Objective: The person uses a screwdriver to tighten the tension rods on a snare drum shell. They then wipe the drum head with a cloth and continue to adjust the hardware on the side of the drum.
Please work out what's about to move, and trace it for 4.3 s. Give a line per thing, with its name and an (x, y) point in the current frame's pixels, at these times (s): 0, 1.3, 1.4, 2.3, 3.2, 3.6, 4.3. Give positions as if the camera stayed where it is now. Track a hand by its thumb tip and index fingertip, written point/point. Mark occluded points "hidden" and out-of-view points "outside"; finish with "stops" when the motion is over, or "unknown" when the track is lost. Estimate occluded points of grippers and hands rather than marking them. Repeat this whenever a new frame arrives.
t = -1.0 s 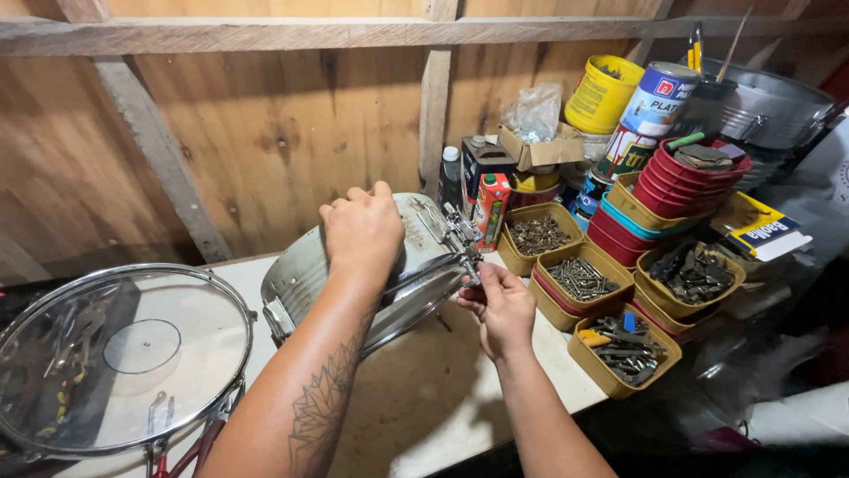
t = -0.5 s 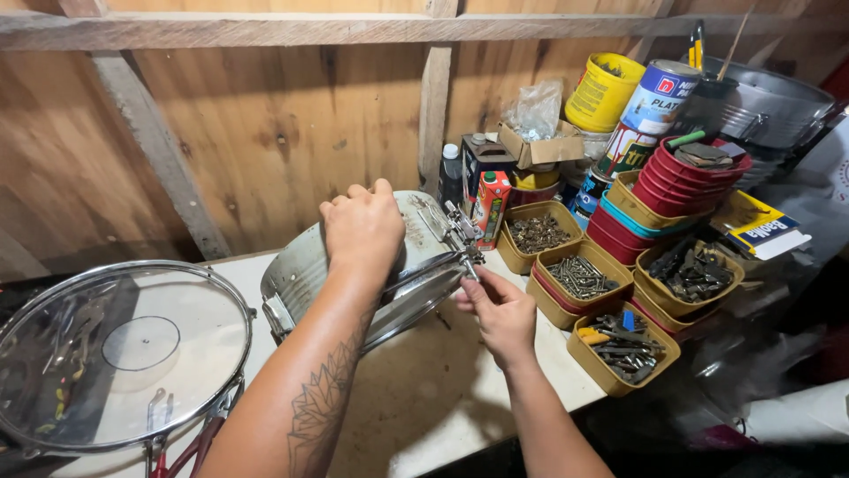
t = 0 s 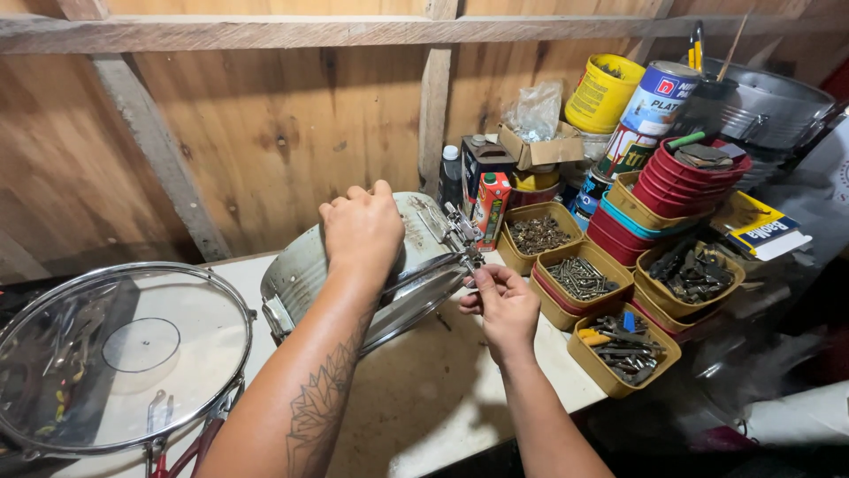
right hand: (478, 272)/(482, 267) (478, 287)/(484, 275) (464, 294)/(481, 274) (478, 274)/(484, 270) (487, 271)/(482, 274) (468, 291)/(483, 275) (469, 296)/(479, 280)

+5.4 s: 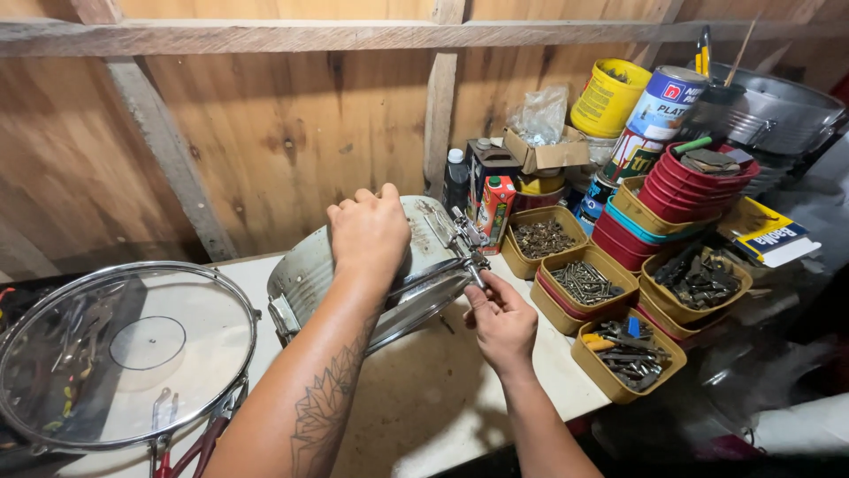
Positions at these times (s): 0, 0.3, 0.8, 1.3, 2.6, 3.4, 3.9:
right hand: (471, 288)/(484, 274) (494, 268)/(471, 287) (485, 277)/(486, 276) (491, 268)/(470, 285) (484, 278)/(485, 277) (475, 288)/(486, 276) (480, 278)/(486, 275)

